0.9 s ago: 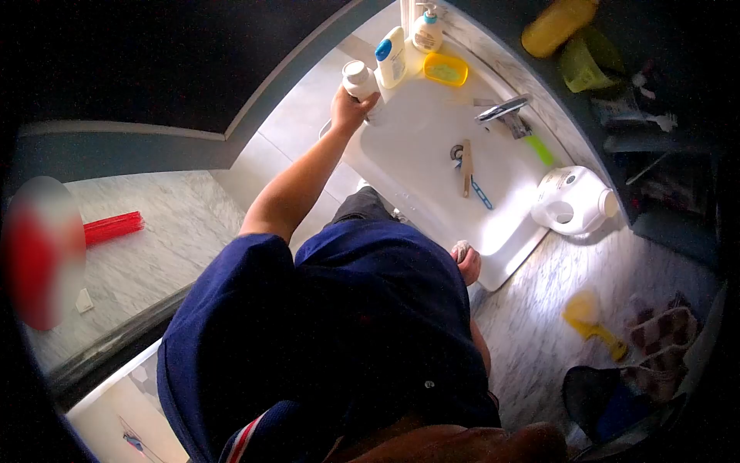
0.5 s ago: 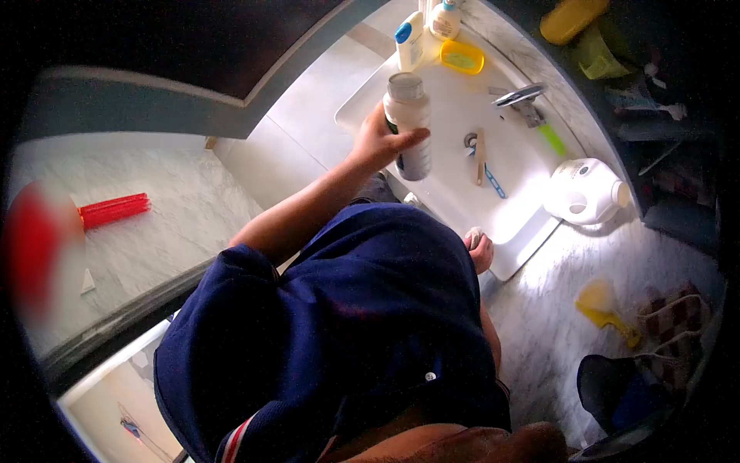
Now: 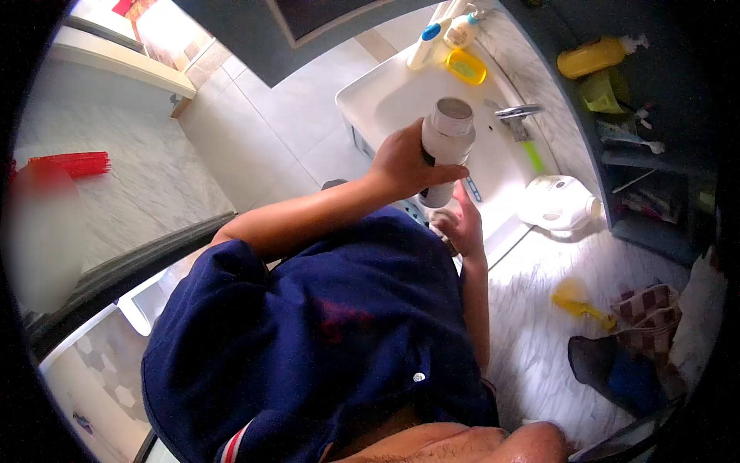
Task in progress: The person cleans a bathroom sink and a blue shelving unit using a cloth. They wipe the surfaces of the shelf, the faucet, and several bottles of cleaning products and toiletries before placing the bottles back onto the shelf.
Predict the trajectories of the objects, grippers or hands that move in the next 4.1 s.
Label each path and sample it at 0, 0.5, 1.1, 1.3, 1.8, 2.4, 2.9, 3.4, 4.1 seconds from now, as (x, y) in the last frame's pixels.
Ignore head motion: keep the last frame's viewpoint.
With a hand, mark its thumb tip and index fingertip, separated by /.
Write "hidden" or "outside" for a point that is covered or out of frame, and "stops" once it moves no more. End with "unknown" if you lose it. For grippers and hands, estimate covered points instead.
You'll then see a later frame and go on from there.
white bottle with green label: (445, 153) (339, 177) (249, 227) (236, 227) (220, 206) (215, 218) (208, 235) (208, 237) (226, 245)
beige cleaning cloth: (441, 223) (330, 255) (246, 297) (240, 298) (232, 290) (231, 299) (227, 305) (227, 309) (233, 315)
left hand: (456, 175)/(444, 133) (308, 236)/(317, 160) (246, 230)/(244, 224) (257, 249)/(256, 249) (243, 275)/(245, 279) (248, 270)/(250, 272) (249, 272)/(251, 274) (244, 273)/(246, 276) (244, 274)/(244, 276)
right hand: (437, 221)/(456, 180) (337, 255)/(348, 198) (271, 306)/(241, 228) (263, 305)/(232, 229) (246, 293)/(221, 218) (250, 301)/(214, 231) (242, 312)/(213, 244) (246, 314)/(211, 248) (254, 323)/(221, 252)

